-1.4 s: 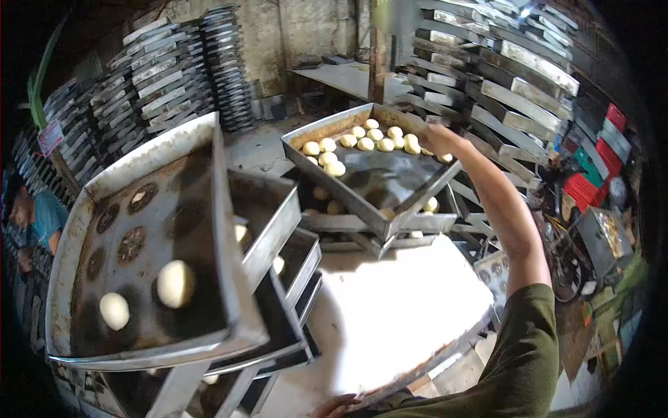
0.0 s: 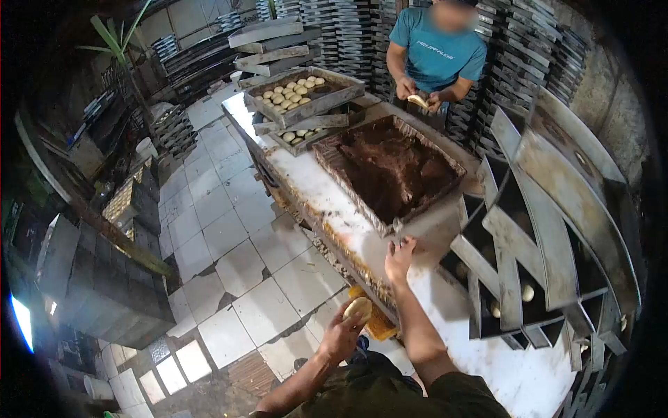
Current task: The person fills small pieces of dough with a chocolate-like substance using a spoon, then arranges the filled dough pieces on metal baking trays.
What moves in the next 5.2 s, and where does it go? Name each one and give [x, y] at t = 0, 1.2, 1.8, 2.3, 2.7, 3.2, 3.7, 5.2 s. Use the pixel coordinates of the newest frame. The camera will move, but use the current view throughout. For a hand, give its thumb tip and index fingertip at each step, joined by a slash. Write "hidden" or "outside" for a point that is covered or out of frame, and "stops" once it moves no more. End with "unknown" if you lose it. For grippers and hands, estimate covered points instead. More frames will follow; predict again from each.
metal spoon: [398, 231] [390, 213] [403, 232] [403, 232] [403, 232] [403, 232] [403, 232] hidden
pale dough ball: [358, 310] [346, 181] [352, 293] [449, 350] [518, 382] [579, 332] hidden [580, 179]
left hand: [361, 321]/[358, 300] [328, 170]/[347, 170] [353, 290]/[362, 277] [462, 359]/[465, 348] [517, 397]/[538, 379] [487, 376]/[494, 365] [471, 360]/[473, 356] outside/[479, 411]
right hand: [391, 242]/[401, 239] [397, 227]/[396, 225] [351, 300]/[355, 294] [439, 391]/[443, 375] [538, 378]/[535, 376] [513, 379]/[518, 376] unknown

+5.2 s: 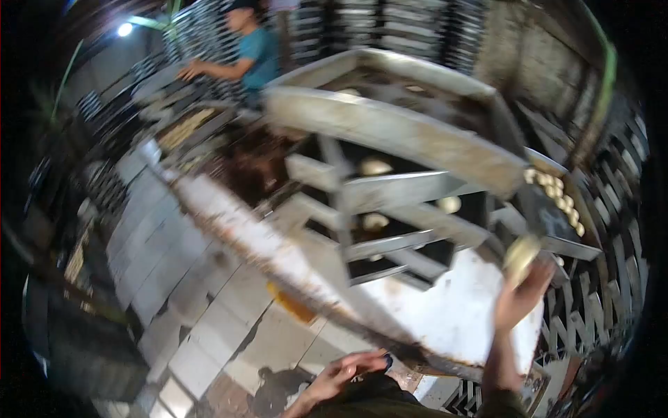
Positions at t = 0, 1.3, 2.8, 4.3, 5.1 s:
metal spoon: hidden [220, 180] [269, 224] stops
pale dough ball: [521, 257] [208, 215] [250, 300] [480, 229] [362, 87]
left hand: [351, 366]/[372, 352] [198, 207]/[206, 205] [244, 298]/[254, 292] [337, 307]/[345, 310] [426, 345]/[430, 340]
right hand: [512, 266]/[531, 251] [225, 183]/[226, 183] [244, 302]/[247, 294] [436, 208]/[439, 205] [555, 196]/[558, 204]

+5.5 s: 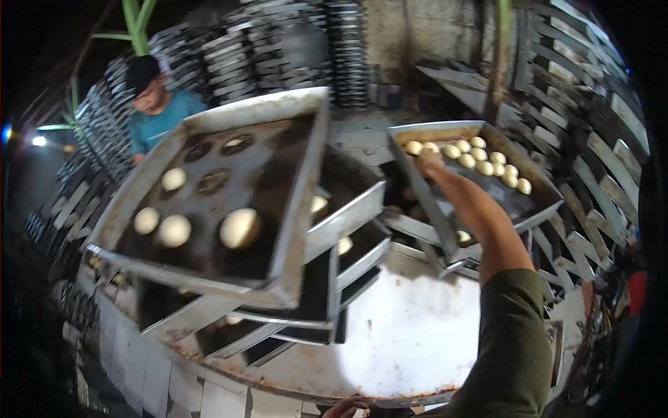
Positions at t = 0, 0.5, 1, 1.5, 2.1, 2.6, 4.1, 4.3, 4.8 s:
metal spoon: [187, 317] [187, 317] [187, 317] [149, 296] [140, 296] [186, 311] stops
pale dough ball: [429, 150] [298, 389] [206, 399] [172, 336] [146, 321] [134, 317] hidden hidden outside
left hand: [364, 416]/[364, 399] outside [186, 408]/[192, 394] [155, 341]/[160, 331] [128, 315]/[137, 314] [118, 318]/[126, 312] [382, 396]/[391, 377] [306, 416]/[308, 404] [266, 394]/[271, 386]
right hand: [418, 158]/[423, 152] outside/[277, 408] [179, 350]/[183, 345] [148, 302]/[152, 301] [136, 297]/[140, 296] [188, 317]/[189, 313] [401, 370]/[401, 368] [420, 367]/[419, 364] outside

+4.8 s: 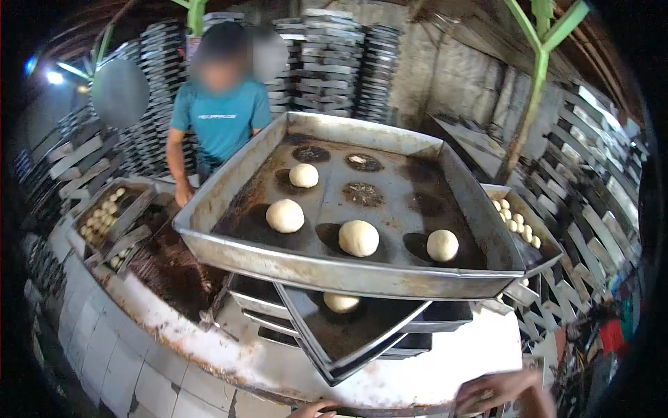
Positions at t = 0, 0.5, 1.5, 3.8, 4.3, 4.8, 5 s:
pale dough ball: [475, 400] [367, 187] stops
pale dough ball: hidden hidden [528, 215] [156, 319] [192, 404] [297, 415] [410, 388]
left hand: [334, 413]/[338, 404] [337, 412]/[347, 408] [441, 406]/[436, 394] [131, 313]/[139, 301] [182, 400]/[183, 383] outside [422, 395]/[418, 385]
right hand: [469, 408]/[461, 405] [348, 129]/[357, 130] [533, 217]/[532, 210] [227, 327]/[226, 325] [179, 408]/[180, 402] outside outside/[418, 413]

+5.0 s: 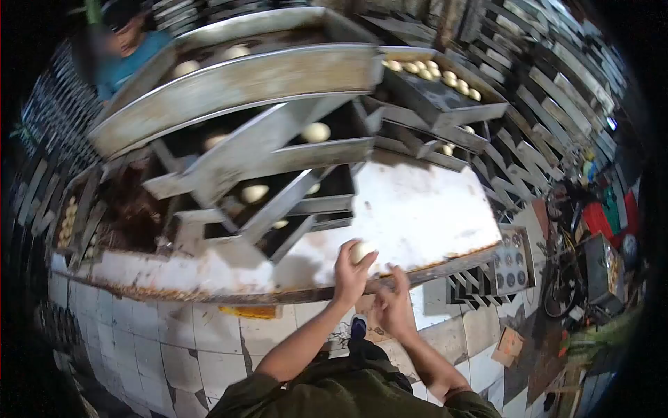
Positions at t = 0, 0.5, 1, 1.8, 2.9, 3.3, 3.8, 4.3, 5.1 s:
metal spoon: [176, 243] [176, 243] [176, 243] [176, 243] [176, 243] [163, 248] [114, 246] [151, 238] [168, 252]
pale dough ball: [361, 253] [381, 232] [431, 175] [296, 41] stops
pale dough ball: hidden hidden hidden hidden [212, 361] [168, 314] [122, 283] [104, 254] [164, 325]
left hand: [369, 255]/[361, 243] [334, 280]/[324, 266] [300, 290]/[305, 285] [376, 258]/[381, 255] [209, 374]/[201, 352] [173, 312]/[172, 306] [116, 286]/[121, 280] [91, 258]/[96, 247] [155, 327]/[159, 311]
right hand: [379, 292]/[374, 279] [404, 234]/[405, 230] [391, 118]/[377, 113] [432, 71]/[432, 74] [182, 280]/[186, 272] [165, 261]/[166, 257] [119, 247]/[120, 244] [158, 246]/[155, 243] [163, 329]/[156, 322]

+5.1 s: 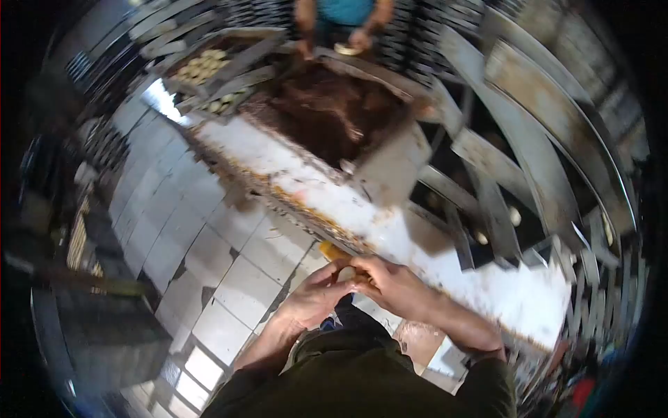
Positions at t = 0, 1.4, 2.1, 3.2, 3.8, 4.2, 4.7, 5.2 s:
metal spoon: [355, 178] [355, 178] [355, 178] [355, 178] [355, 178] [319, 158] [289, 128] [355, 178]
pale dough ball: [347, 275] hidden [553, 84] [553, 84] [553, 84] [553, 84] hidden hidden
pale dough ball: hidden hidden hidden [617, 263] [371, 320] [332, 216] [267, 147] [306, 162]
left hand: [352, 279]/[362, 260] [497, 311]/[498, 303] [485, 300]/[488, 300] [528, 330]/[529, 319] [380, 332]/[377, 308] [343, 229]/[338, 215] [254, 146]/[271, 145] [293, 158]/[305, 152]
right hand: [360, 286]/[355, 274] [523, 301]/[524, 302] [566, 51]/[565, 40] [614, 270]/[614, 270] [364, 217]/[373, 206] [332, 171]/[332, 171] [299, 134]/[301, 132] [364, 191]/[364, 188]

